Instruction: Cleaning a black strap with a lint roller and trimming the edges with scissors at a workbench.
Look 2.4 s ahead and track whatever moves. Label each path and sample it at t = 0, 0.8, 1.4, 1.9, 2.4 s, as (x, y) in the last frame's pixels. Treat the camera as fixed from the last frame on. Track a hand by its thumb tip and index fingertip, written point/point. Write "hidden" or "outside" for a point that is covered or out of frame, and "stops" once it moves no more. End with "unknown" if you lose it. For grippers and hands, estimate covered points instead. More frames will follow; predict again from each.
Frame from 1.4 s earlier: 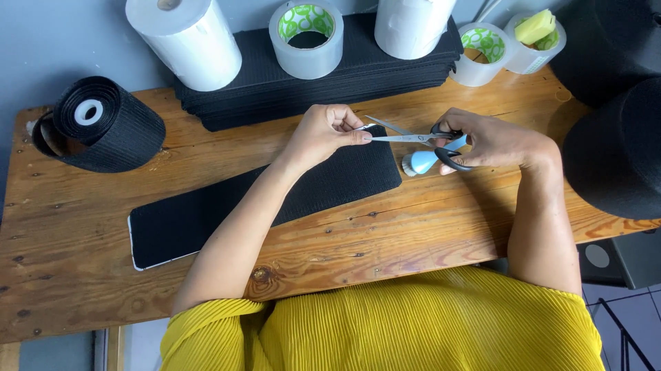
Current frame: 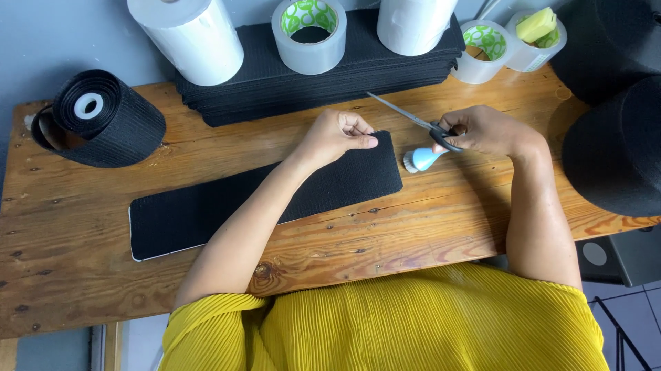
black-handled scissors: (426, 126) (427, 140) (426, 143) (425, 143) (530, 52)
right hand: (436, 148)/(442, 144) (438, 168)/(445, 161) (434, 169)/(443, 164) (434, 169)/(442, 166) (511, 75)/(511, 80)

